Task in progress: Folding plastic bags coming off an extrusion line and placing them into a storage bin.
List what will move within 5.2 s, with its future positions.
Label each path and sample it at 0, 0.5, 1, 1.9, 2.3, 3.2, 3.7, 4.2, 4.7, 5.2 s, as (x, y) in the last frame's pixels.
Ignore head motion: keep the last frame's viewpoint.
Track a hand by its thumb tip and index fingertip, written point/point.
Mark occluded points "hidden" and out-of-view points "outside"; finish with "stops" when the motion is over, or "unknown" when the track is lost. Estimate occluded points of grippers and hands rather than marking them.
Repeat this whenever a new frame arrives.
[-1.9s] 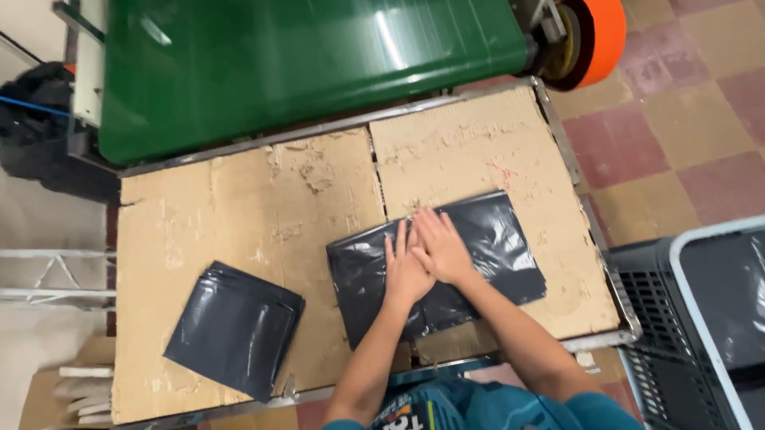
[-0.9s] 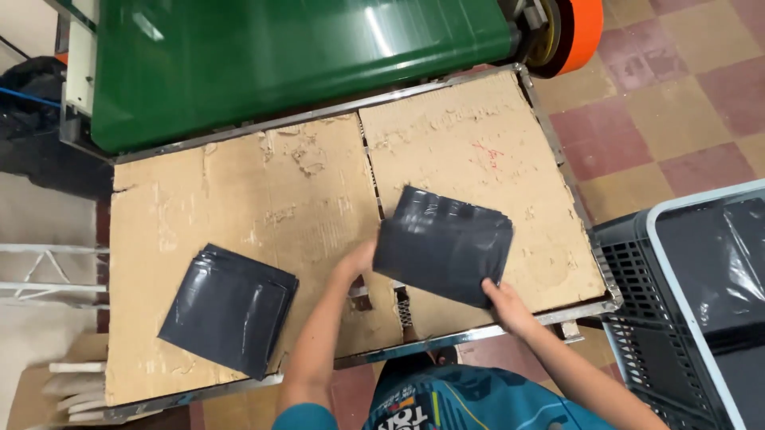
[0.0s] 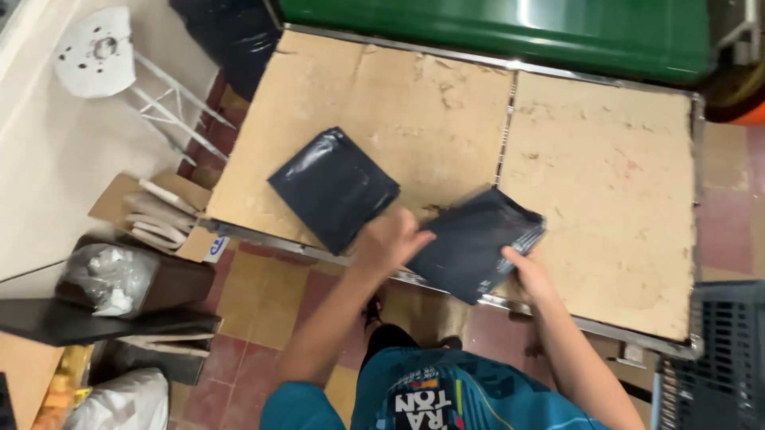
black plastic bag: (476, 245) (329, 187) (334, 187) (740, 361) outside hidden hidden hidden outside hidden
black plastic bag: hidden hidden hidden hidden hidden outside outside outside outside (340, 151)
black plastic bag: hidden hidden hidden hidden hidden outside outside outside (572, 83) (551, 188)
left hand: (431, 237)/(409, 229) (297, 157)/(284, 163) (329, 157)/(317, 142) (609, 271)/(633, 201) (601, 311)/(607, 292) (486, 204)/(485, 198) (385, 49)/(388, 63) (371, 18)/(387, 26) (360, 80)/(362, 76) (312, 289)/(304, 267)
right hand: (494, 245)/(501, 235) (369, 207)/(376, 201) (376, 207)/(393, 197) (724, 394)/(716, 412) outside unknown

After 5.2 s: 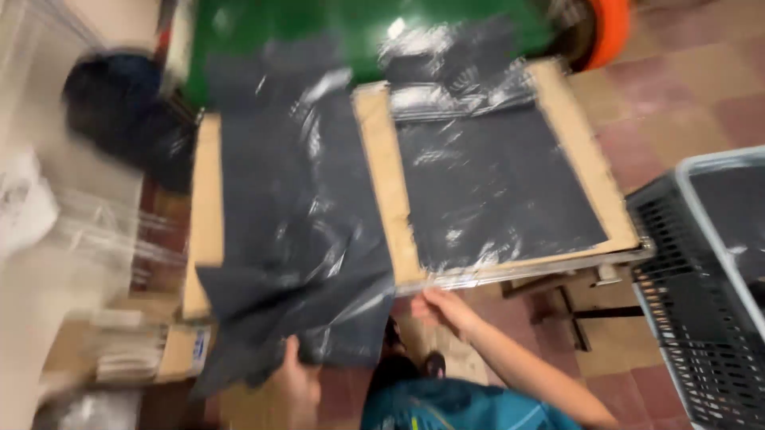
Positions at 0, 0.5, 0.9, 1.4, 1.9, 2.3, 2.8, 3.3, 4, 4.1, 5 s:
black plastic bag: (299, 209) (263, 218) (260, 222) (244, 227) (248, 249) (265, 234) (205, 279) (259, 204) (284, 167) (296, 189) (262, 206)
left hand: (314, 357)/(297, 339) (283, 310)/(274, 317) (276, 256)/(260, 249) (266, 268)/(257, 271) (310, 371)/(307, 371) (235, 357)/(218, 356) (193, 388)/(190, 373) (192, 217)/(188, 206) (243, 180)/(222, 163) (267, 173)/(257, 164) (242, 213)/(221, 195)
right hand: (424, 295)/(416, 304) (390, 315)/(404, 308) (385, 324)/(397, 306) (384, 339)/(377, 320) (394, 317)/(385, 326) (383, 325)/(383, 333) (390, 362)/(388, 349) (358, 149)/(361, 150) (333, 135)/(333, 110) (331, 134)/(331, 119) (296, 227)/(307, 208)

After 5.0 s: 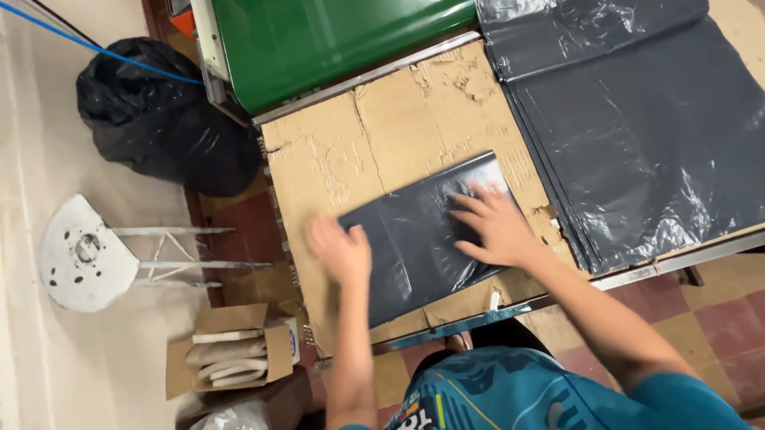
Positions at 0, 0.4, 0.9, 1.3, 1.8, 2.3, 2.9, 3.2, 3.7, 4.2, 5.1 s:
black plastic bag: (424, 239) (422, 249) (423, 239) (424, 261) (451, 238) (415, 248) (442, 236) stops
black plastic bag: (628, 119) (628, 119) (628, 119) (628, 119) (628, 119) (591, 116) (560, 114) (549, 92) (630, 191) (582, 171) (549, 188)
left hand: (362, 231)/(335, 217) (404, 235)/(365, 212) (403, 304)/(367, 269) (416, 338)/(406, 339) (391, 235)/(386, 243) (500, 240)/(507, 225) (590, 221)/(627, 210) (592, 238)/(628, 200) outside (591, 99)/(559, 94) (589, 69)/(584, 78)
right hand: (452, 247)/(455, 220) (426, 211)/(436, 167) (449, 249)/(460, 208) (430, 328)/(414, 309) (490, 260)/(477, 262) (739, 181)/(748, 167) outside/(763, 147) outside outside outside (643, 26)/(642, 10)

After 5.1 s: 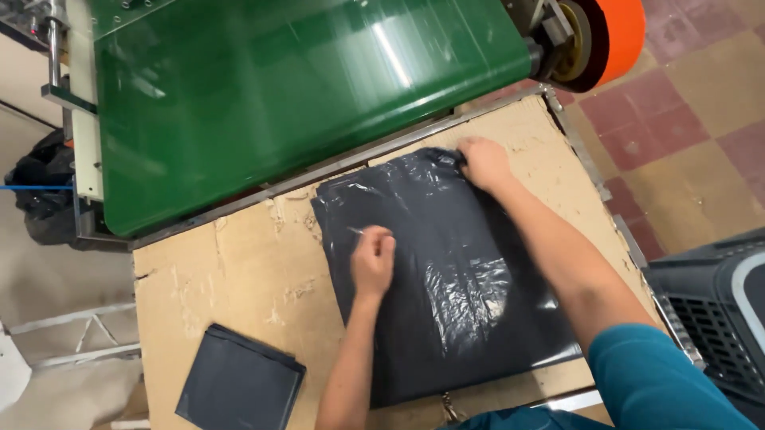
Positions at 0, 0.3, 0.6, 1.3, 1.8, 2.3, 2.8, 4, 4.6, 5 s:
black plastic bag: (445, 275) (436, 312) (438, 325) (447, 325) (444, 321) (444, 330) (467, 321) (239, 390) (245, 392) outside
left hand: (381, 231)/(383, 234) (334, 272)/(381, 270) (333, 296)/(348, 292) (430, 355)/(413, 320) (438, 319)/(412, 282) (391, 404)/(391, 417) (395, 306)/(408, 313) (175, 397)/(159, 407) (213, 367)/(196, 362) outside
right hand: (462, 168)/(460, 152) (510, 301)/(510, 293) (538, 355)/(528, 347) (439, 368)/(449, 323) (435, 306)/(446, 263) (428, 401)/(412, 366) (500, 363)/(490, 366) (269, 399)/(275, 385) (260, 408)/(279, 370) outside

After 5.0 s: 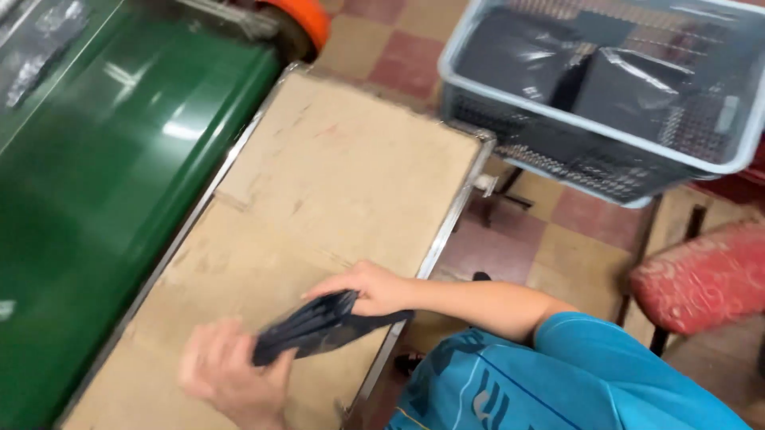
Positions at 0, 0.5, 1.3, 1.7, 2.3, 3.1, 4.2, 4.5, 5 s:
black plastic bag: (317, 326) (637, 93) (624, 108) (615, 104) (620, 87) hidden hidden hidden hidden
black plastic bag: hidden hidden hidden hidden hidden outside outside (192, 422) (202, 421)
black plastic bag: hidden hidden hidden hidden hidden (72, 81) (308, 186) (338, 181) (338, 181)
left hand: (291, 340)/(246, 333) (580, 126)/(568, 134) (607, 135)/(605, 106) (609, 130)/(597, 118) (626, 129)/(605, 132) (182, 289)/(198, 281) outside outside (244, 423)/(224, 408)
right hand: (340, 300)/(312, 294) (667, 62)/(669, 62) (643, 96)/(659, 112) (632, 94)/(646, 108) (585, 100)/(586, 66) (299, 160)/(290, 164) (346, 281)/(336, 299) (356, 369)/(351, 354) (362, 372)/(340, 364)

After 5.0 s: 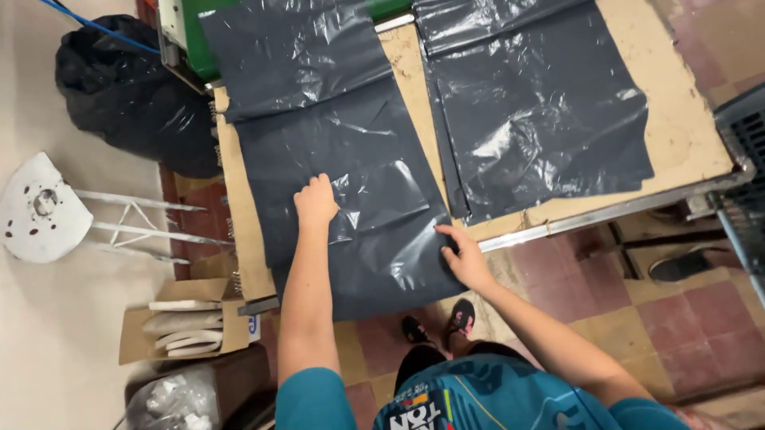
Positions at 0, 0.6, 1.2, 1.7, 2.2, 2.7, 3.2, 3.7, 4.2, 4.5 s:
black plastic bag: (335, 161) (307, 201) (309, 193) (270, 311) (309, 194) (325, 149) (331, 167) (297, 176) (309, 185) (312, 188)
left hand: (326, 200)/(321, 177) (371, 326)/(359, 302) (284, 302)/(287, 301) outside (227, 234)/(206, 227) (261, 166)/(247, 147) (302, 151)/(321, 152) (234, 177)/(264, 179) (338, 189)/(323, 166) (323, 209)/(288, 184)
right hand: (444, 247)/(436, 226) (406, 200)/(413, 220) (424, 219)/(432, 220) (491, 300)/(491, 279) (428, 142)/(425, 140) (375, 92)/(383, 60) (346, 84)/(345, 73) (413, 194)/(402, 186) (306, 197)/(311, 159) (361, 167)/(366, 130)

